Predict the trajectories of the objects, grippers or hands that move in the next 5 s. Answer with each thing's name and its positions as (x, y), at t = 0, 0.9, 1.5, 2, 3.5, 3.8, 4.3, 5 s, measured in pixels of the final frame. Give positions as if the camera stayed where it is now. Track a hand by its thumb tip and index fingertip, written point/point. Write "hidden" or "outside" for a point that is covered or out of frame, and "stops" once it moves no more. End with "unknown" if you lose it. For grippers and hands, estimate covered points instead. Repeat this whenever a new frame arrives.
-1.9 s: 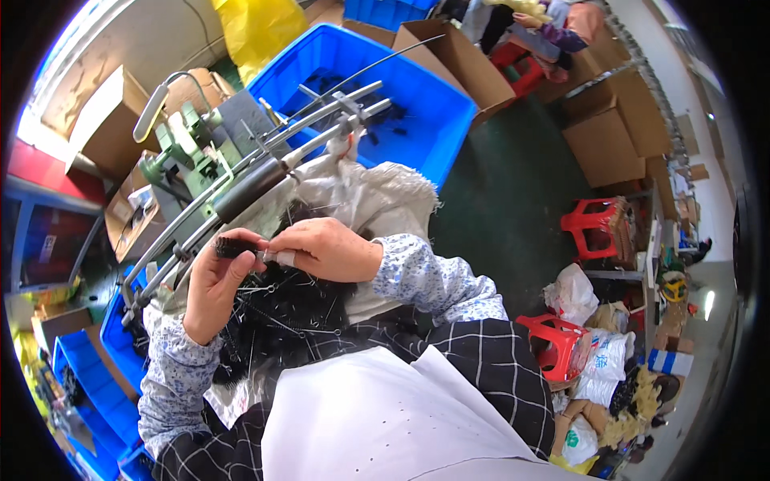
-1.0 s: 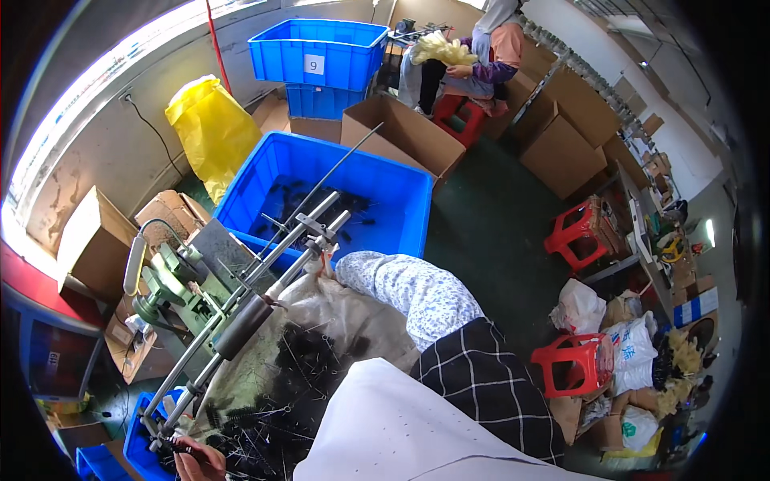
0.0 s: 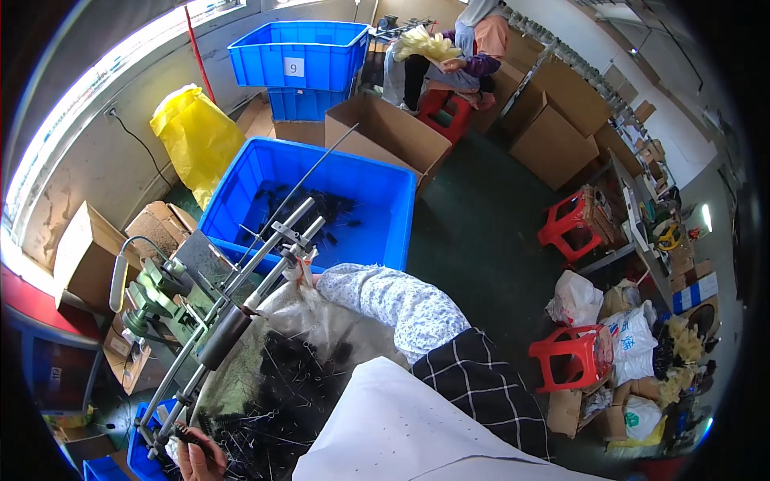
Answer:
black bristle brush with wire handle: (190, 439) (196, 435) (196, 437) (198, 438) (195, 452) (190, 459) (221, 466) (224, 450)
left hand: (203, 446)/(205, 438) (193, 435)/(210, 431) (194, 439)/(208, 433) (196, 437)/(212, 430) (190, 451)/(197, 437) (183, 465)/(178, 438) (189, 456)/(187, 421) (188, 425)/(187, 392)
right hand: (294, 284)/(297, 286) (295, 284)/(298, 285) (294, 284)/(296, 285) (294, 285)/(296, 286) (295, 289)/(297, 288) (317, 271)/(319, 270) (286, 319)/(281, 311) (230, 389)/(215, 398)

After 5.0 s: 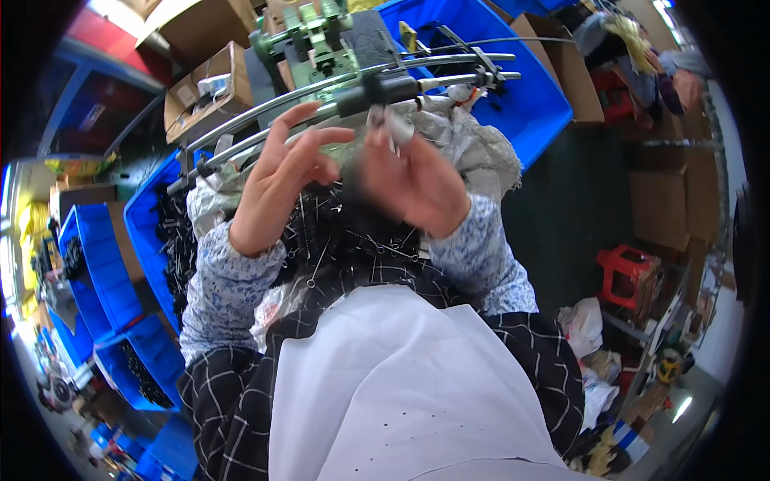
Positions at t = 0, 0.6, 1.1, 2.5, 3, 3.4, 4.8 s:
black bristle brush with wire handle: (315, 192) (320, 176) hidden (318, 185) (316, 177) (317, 177) (310, 182)
black bristle brush with wire handle: (377, 99) (399, 56) (391, 55) hidden hidden hidden hidden
left hand: (305, 135)/(317, 109) (270, 156)/(285, 131) unknown
right hand: (398, 124)/(372, 123) (408, 61)/(393, 70) (393, 62)/(386, 77) (460, 100)/(466, 98) (457, 119)/(462, 119) (450, 127)/(457, 125) (453, 120)/(460, 118)

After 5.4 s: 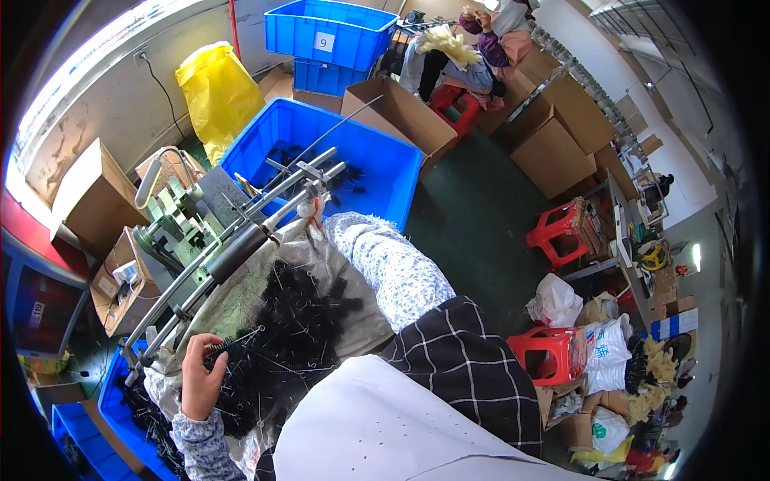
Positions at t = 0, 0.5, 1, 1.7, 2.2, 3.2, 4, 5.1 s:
black bristle brush with wire handle: (226, 344) (224, 346) (227, 346) (228, 347) (224, 349) (208, 304) (213, 203) (212, 201)
left hand: (224, 358)/(217, 343) (223, 359)/(217, 343) (224, 359)/(219, 345) (225, 360)/(220, 346) (223, 361)/(217, 348) (214, 313)/(206, 298) (244, 382)/(237, 361) (194, 356)/(190, 341)
right hand: (318, 230)/(324, 224) (314, 230)/(320, 225) (313, 231)/(318, 226) (308, 233)/(313, 228) (305, 236)/(310, 230) (227, 291)/(221, 282) (225, 198)/(218, 194) (230, 206)/(226, 187)

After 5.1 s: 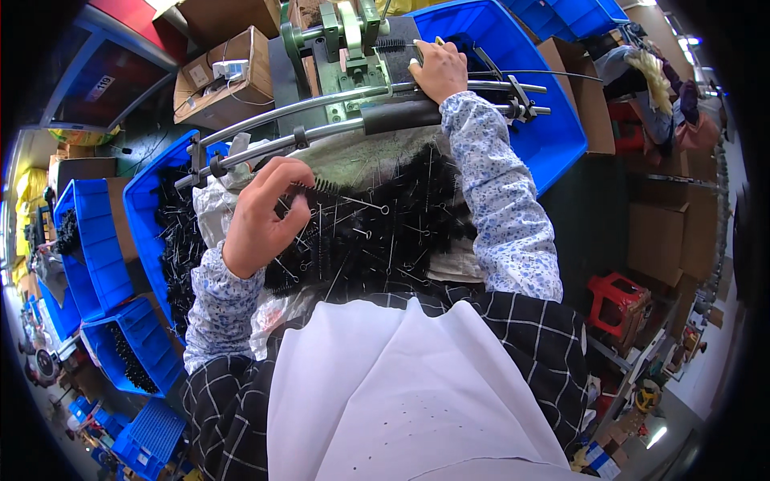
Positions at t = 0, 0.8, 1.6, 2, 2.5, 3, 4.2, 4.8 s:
black bristle brush with wire handle: (395, 46) (369, 50) hidden hidden hidden hidden hidden hidden
black bristle brush with wire handle: (331, 192) (338, 182) (350, 144) (399, 47) (382, 43) (395, 43) hidden hidden
black bristle brush with wire handle: hidden hidden hidden hidden (314, 258) (325, 201) (343, 179) (397, 46)
sliding machine handle with black foam sleeve: (403, 117) (371, 120) (394, 116) (404, 116) stops
left hand: (299, 198)/(308, 180) (302, 186)/(310, 168) (332, 158)/(334, 139) (324, 269)/(336, 236) (315, 259)/(325, 241) (316, 217)/(310, 189) (324, 199)/(319, 171) (304, 275)/(297, 235)
right hand: (412, 62)/(418, 42) (386, 59)/(390, 55) (409, 99)/(402, 84) (405, 55)/(398, 43) (395, 48)/(389, 42) (409, 59)/(414, 41) (462, 35)/(464, 28) (413, 52)/(404, 39)

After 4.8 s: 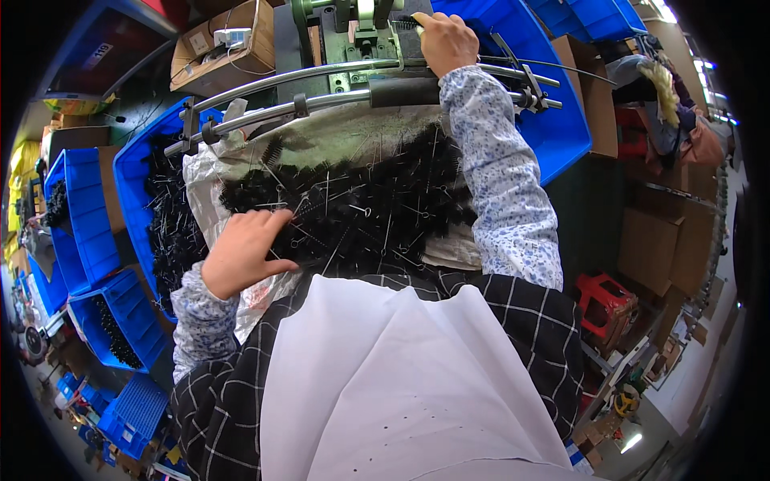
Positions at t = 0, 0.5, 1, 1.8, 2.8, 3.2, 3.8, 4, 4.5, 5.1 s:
black bristle brush with wire handle: (408, 22) (394, 19) (385, 22) (403, 18) hidden hidden hidden hidden hidden hidden
black bristle brush with wire handle: hidden (283, 230) (309, 186) (313, 168) (400, 23) (392, 20) (401, 20) (374, 22) (391, 20) hidden
black bristle brush with wire handle: hidden hidden hidden hidden hidden (260, 187) (253, 180) (249, 179) (246, 179) (276, 156)
sliding machine handle with black foam sleeve: (409, 93) (405, 93) (382, 93) (405, 89) (404, 93) (401, 92) (402, 92) (365, 94) (389, 92) (400, 93)
left hand: (294, 250)/(290, 208) (288, 238)/(286, 213) (300, 213)/(312, 177) (312, 196)/(304, 156) (236, 172)/(235, 160) (264, 190)/(256, 165) (249, 182)/(242, 157) (245, 167)/(237, 148) (252, 184)/(248, 158) (275, 176)/(270, 154)
right hand: (424, 29)/(416, 15) (406, 26)/(404, 14) (402, 38)/(408, 19) (436, 25)/(436, 16) (416, 29)/(409, 15) (408, 26)/(403, 14) (417, 37)/(424, 19) (387, 37)/(394, 22) (405, 34)/(412, 17) (471, 17)/(469, 6)

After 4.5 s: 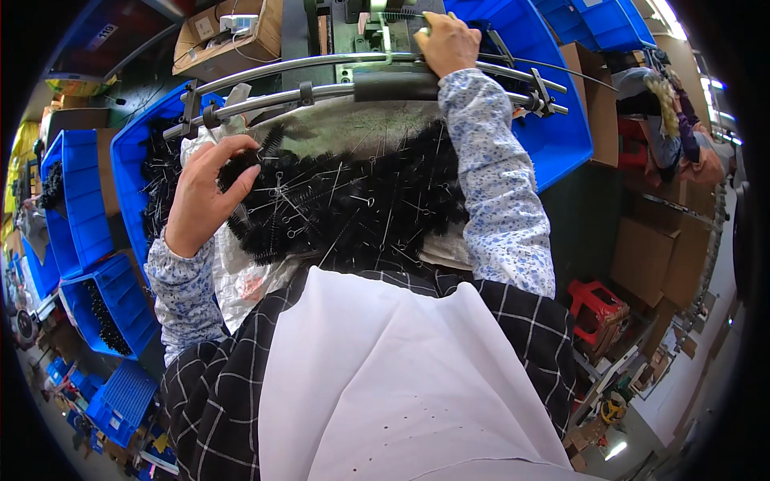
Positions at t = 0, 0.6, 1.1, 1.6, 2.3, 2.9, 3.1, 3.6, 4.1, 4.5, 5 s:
black bristle brush with wire handle: (245, 166) (279, 144) (401, 17) (404, 16) (387, 15) (413, 17) (415, 15) hidden hidden hidden hidden
black bristle brush with wire handle: hidden hidden hidden (304, 164) (285, 162) (248, 134) (300, 133) (318, 115) (406, 16) (402, 17) (409, 15)
black bristle brush with wire handle: hidden hidden hidden hidden hidden hidden hidden hidden (250, 188) (245, 167) (280, 146)
sliding machine handle with black foam sleeve: (397, 85) (412, 87) (408, 86) (408, 87) (373, 86) (406, 86) (412, 84) (410, 83) (405, 86) stops
left hand: (252, 171)/(249, 144) (277, 164)/(273, 141) (310, 151)/(295, 119) (308, 174)/(309, 144) (283, 174)/(285, 149) (234, 145)/(237, 106) (272, 143)/(277, 105) (307, 124)/(300, 91) (250, 202)/(248, 176) (244, 179)/(238, 157) (277, 155)/(260, 127)
right hand: (416, 29)/(424, 12) (486, 18)/(484, 6) (418, 35)/(407, 19) (419, 20)/(412, 7) (397, 30)/(406, 18) (426, 25)/(433, 15) (446, 19)/(447, 14) (336, 120)/(325, 95) (417, 22)/(414, 9) (416, 23)/(413, 11) (424, 31)/(432, 12)

